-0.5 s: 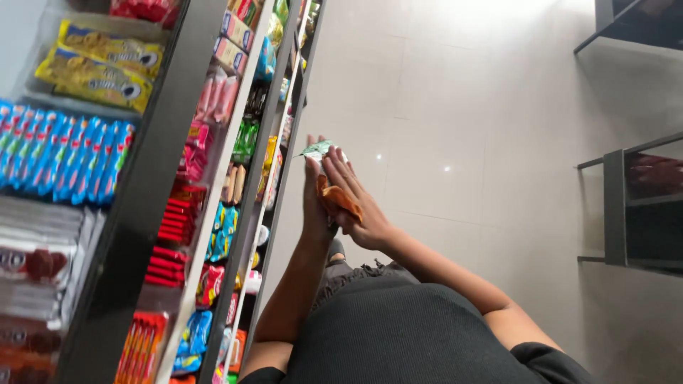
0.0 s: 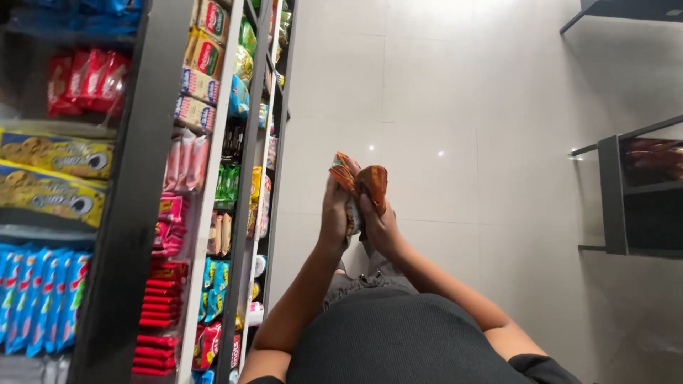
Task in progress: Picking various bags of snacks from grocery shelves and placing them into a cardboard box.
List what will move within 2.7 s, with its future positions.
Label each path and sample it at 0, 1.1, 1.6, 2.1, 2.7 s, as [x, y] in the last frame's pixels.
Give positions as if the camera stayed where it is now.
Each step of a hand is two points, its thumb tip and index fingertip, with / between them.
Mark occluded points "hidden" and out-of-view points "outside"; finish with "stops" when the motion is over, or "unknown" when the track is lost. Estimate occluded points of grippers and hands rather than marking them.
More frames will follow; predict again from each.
green snack bag: [351, 208] [422, 102] [397, 26] [336, 11] outside
orange cloth: [367, 183] [443, 64] [422, 16] outside outside
left hand: [348, 182]/[354, 165] [423, 99]/[419, 98] [377, 44]/[361, 40] [343, 10]/[304, 3] outside
right hand: [363, 192]/[355, 167] [444, 73]/[454, 48] [403, 33]/[404, 24] outside outside

